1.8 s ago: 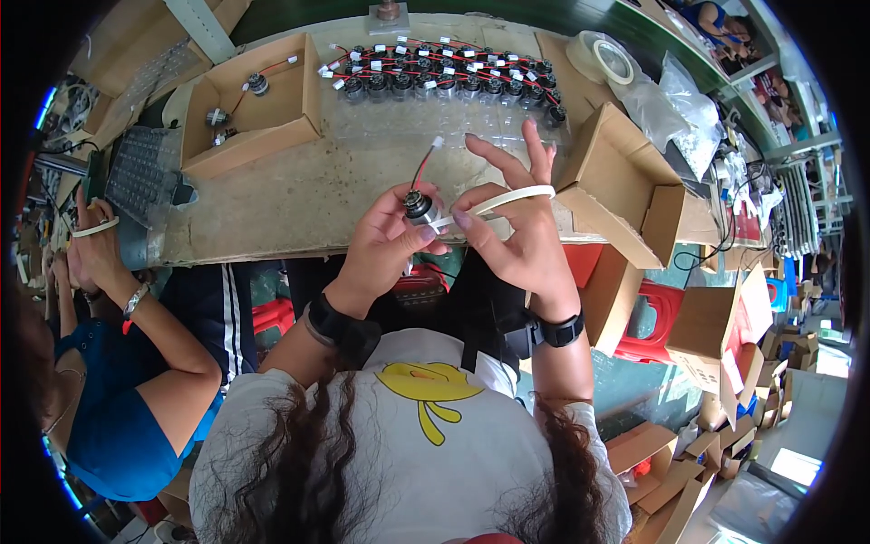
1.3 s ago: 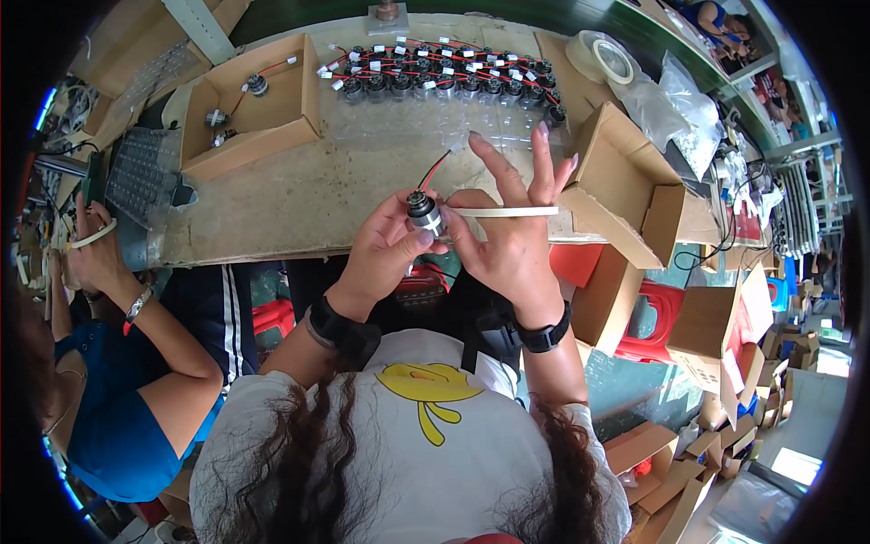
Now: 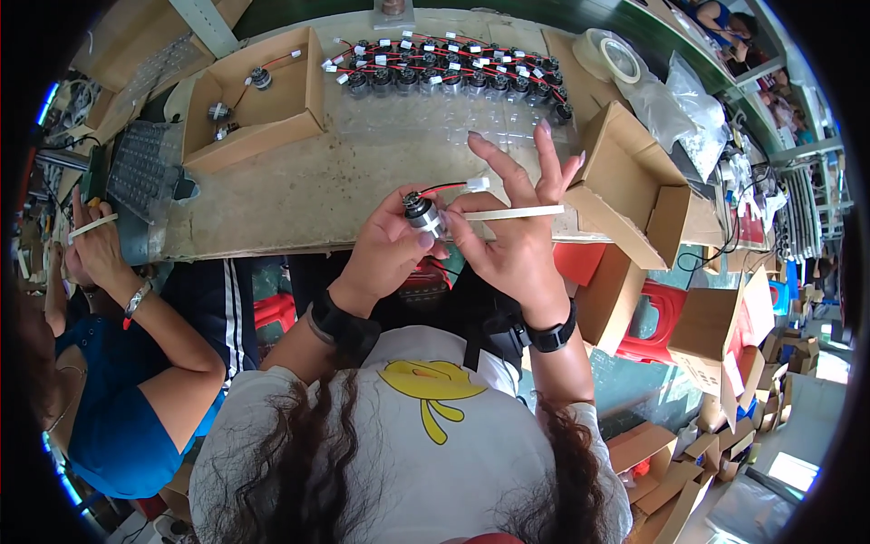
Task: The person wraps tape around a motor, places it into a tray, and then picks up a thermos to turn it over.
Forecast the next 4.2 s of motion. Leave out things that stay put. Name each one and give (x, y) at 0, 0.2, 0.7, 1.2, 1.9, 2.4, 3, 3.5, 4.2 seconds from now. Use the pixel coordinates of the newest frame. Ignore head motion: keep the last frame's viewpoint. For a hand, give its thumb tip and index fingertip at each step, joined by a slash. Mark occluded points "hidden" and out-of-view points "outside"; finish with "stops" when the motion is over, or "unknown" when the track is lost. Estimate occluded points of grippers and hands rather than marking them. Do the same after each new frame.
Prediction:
thin white tape roll: (514, 212) (521, 234) (518, 223) (512, 219) (515, 213) (521, 209) (513, 203) (507, 208) (574, 223)
small motor with red wire and white plug: (423, 214) (422, 215) (429, 217) (427, 217) (422, 213) (417, 207) (421, 216) (422, 208) (267, 128)
left hand: (420, 231)/(431, 187) (418, 234)/(432, 188) (416, 235)/(440, 195) (418, 233)/(435, 195) (420, 233)/(432, 189) (420, 229)/(426, 185) (415, 232)/(431, 196) (435, 223)/(433, 184) (292, 128)/(277, 117)
right hand: (453, 218)/(455, 214) (462, 228)/(462, 221) (459, 227)/(459, 222) (456, 221)/(458, 219) (461, 228)/(464, 213) (466, 227)/(465, 225) (460, 222)/(459, 223) (455, 214)/(454, 214) (519, 206)/(520, 209)

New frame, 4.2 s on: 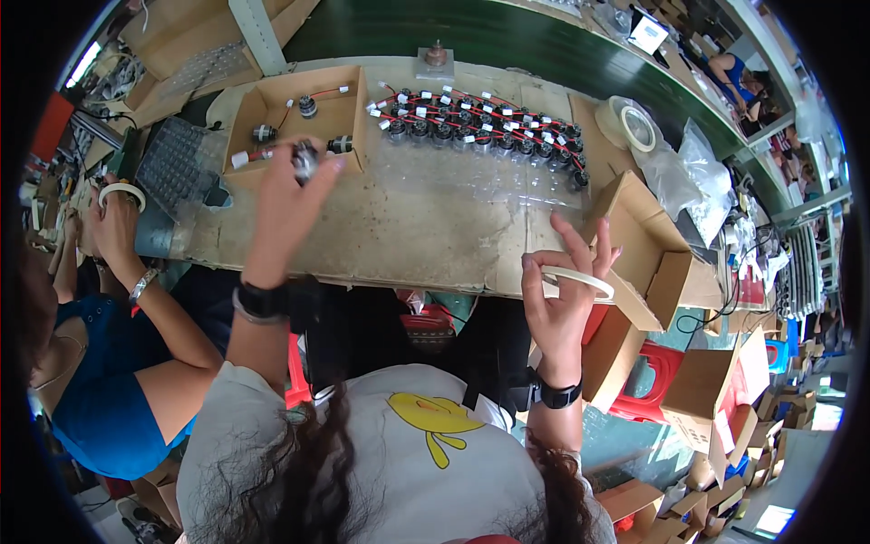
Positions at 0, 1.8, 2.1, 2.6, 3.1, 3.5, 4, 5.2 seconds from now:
thin white tape roll: (576, 282) (549, 253) (540, 258) (559, 249) (556, 246) (548, 249) (547, 241) (552, 253)
small motor with red wire and white plug: (304, 160) (287, 144) stops
small motor with red wire and white plug: (578, 180) (522, 214) (488, 222) (477, 221) (483, 230) (473, 234) (468, 231) (474, 240)
left hand: (328, 164)/(314, 151) (463, 184)/(478, 138) (474, 238)/(487, 190) (467, 231)/(476, 196) (480, 256)/(487, 211) (476, 250)/(478, 209) (467, 251)/(474, 214) (481, 266)/(484, 221)
right hand: (528, 263)/(529, 266) (524, 241)/(514, 239) (491, 257)/(483, 252) (506, 249)/(507, 241) (514, 259)/(513, 249) (505, 257)/(506, 247) (501, 250)/(503, 234) (502, 258)/(508, 248)

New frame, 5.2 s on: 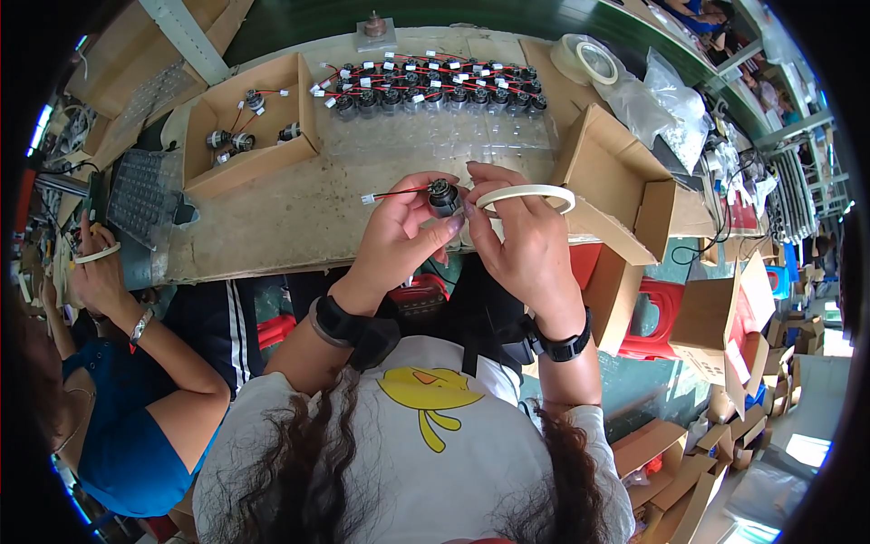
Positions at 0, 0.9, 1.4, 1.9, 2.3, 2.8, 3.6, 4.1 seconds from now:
thin white tape roll: (525, 197) (513, 190) (518, 190) (507, 183) (514, 184) (499, 189) stops
small motor with red wire and white plug: (443, 199) (446, 210) (444, 215) (439, 214) stops
left hand: (454, 223)/(451, 177) (446, 219)/(452, 197) (444, 230)/(450, 200) (432, 224)/(441, 197) stops

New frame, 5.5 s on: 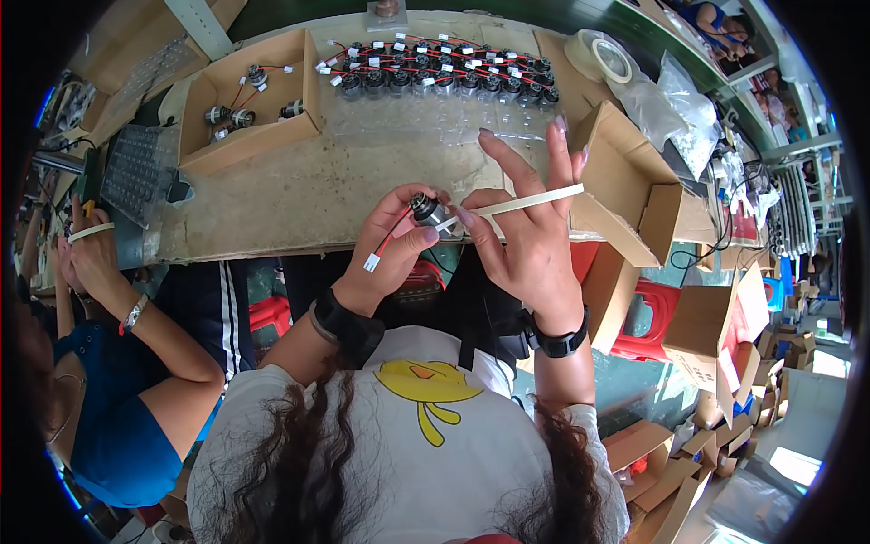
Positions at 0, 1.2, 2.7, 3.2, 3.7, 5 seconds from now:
thin white tape roll: (530, 201) (520, 196) (502, 200) (513, 197) (509, 195) (521, 202)
left hand: (431, 237)/(431, 190) (422, 233)/(426, 189) (426, 220)/(435, 185) (422, 227)/(432, 192) stops
right hand: (470, 214)/(477, 206) (464, 201)/(467, 196) (455, 202)/(456, 198) (461, 202)/(462, 201) (464, 216)/(463, 213) (470, 204)/(476, 196)

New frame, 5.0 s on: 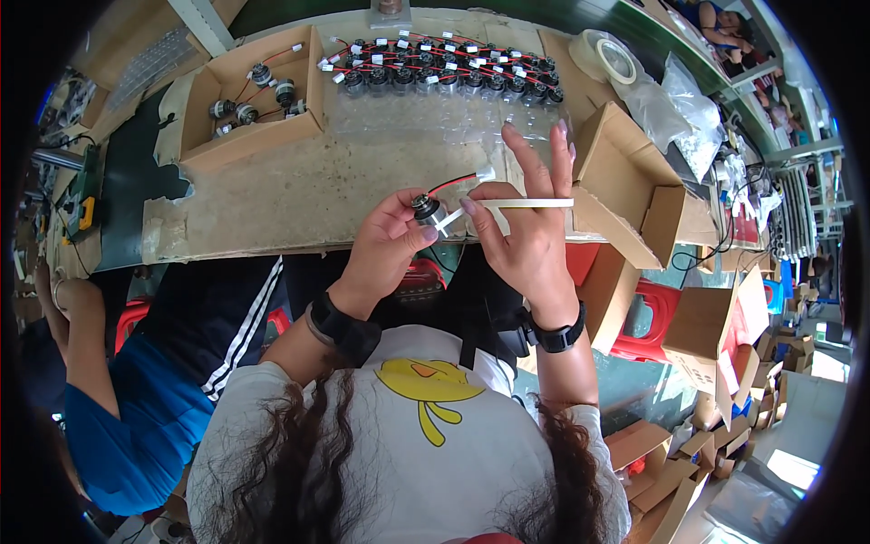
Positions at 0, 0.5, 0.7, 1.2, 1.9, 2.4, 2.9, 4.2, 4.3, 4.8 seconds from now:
thin white tape roll: (525, 203) (507, 202) (513, 202) (513, 239) (524, 218) (510, 216) (505, 219) (541, 236) (543, 242) (571, 272)
small motor with red wire and white plug: (430, 212) (430, 208) (430, 209) (433, 212) (432, 223) (430, 221) (426, 222) (236, 103) (255, 86) (255, 86)
small motor with red wire and white plug: (473, 82) (473, 82) (473, 82) (473, 82) (473, 82) (473, 82) (473, 82) (473, 82) (473, 82) (463, 101)
left hand: (427, 229)/(430, 191) (432, 223)/(440, 183) (429, 227)/(436, 183) (434, 231)/(437, 183) (433, 244)/(441, 196) (435, 241)/(441, 195) (434, 242)/(440, 200) (238, 109)/(215, 85) (257, 100)/(234, 74) (466, 87)/(464, 70)
right hand: (474, 204)/(480, 196) (463, 211)/(463, 201) (468, 219)/(466, 210) (462, 222)/(459, 213) (475, 235)/(474, 227) (462, 227)/(457, 222) (457, 229)/(454, 224) (506, 229)/(506, 228) (507, 232)/(507, 231) (532, 262)/(533, 256)

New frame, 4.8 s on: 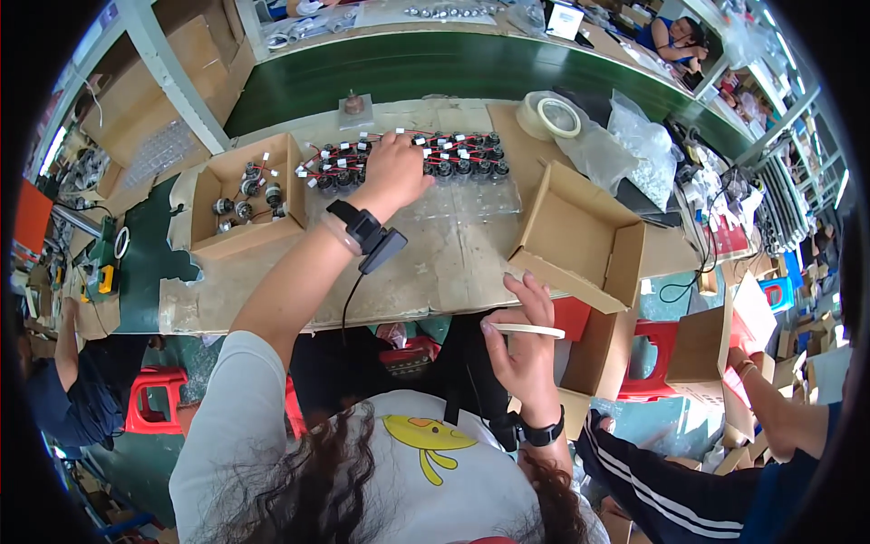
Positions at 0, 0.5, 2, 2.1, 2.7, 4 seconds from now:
thin white tape roll: (526, 329) (512, 311) (473, 281) (473, 278) (458, 289) (468, 279)
small motor with red wire and white plug: (417, 190) (414, 205) (401, 275) (403, 277) stops
left hand: (425, 174)/(421, 158) (420, 193)/(408, 188) (400, 281)/(409, 249) (400, 283)/(408, 250) (411, 287)/(415, 278) (411, 288)/(416, 275)
right hand: (488, 326)/(488, 320) (473, 310)/(474, 306) (431, 293)/(425, 281) (432, 290)/(425, 278) (424, 289)/(415, 275) (433, 275)/(431, 266)

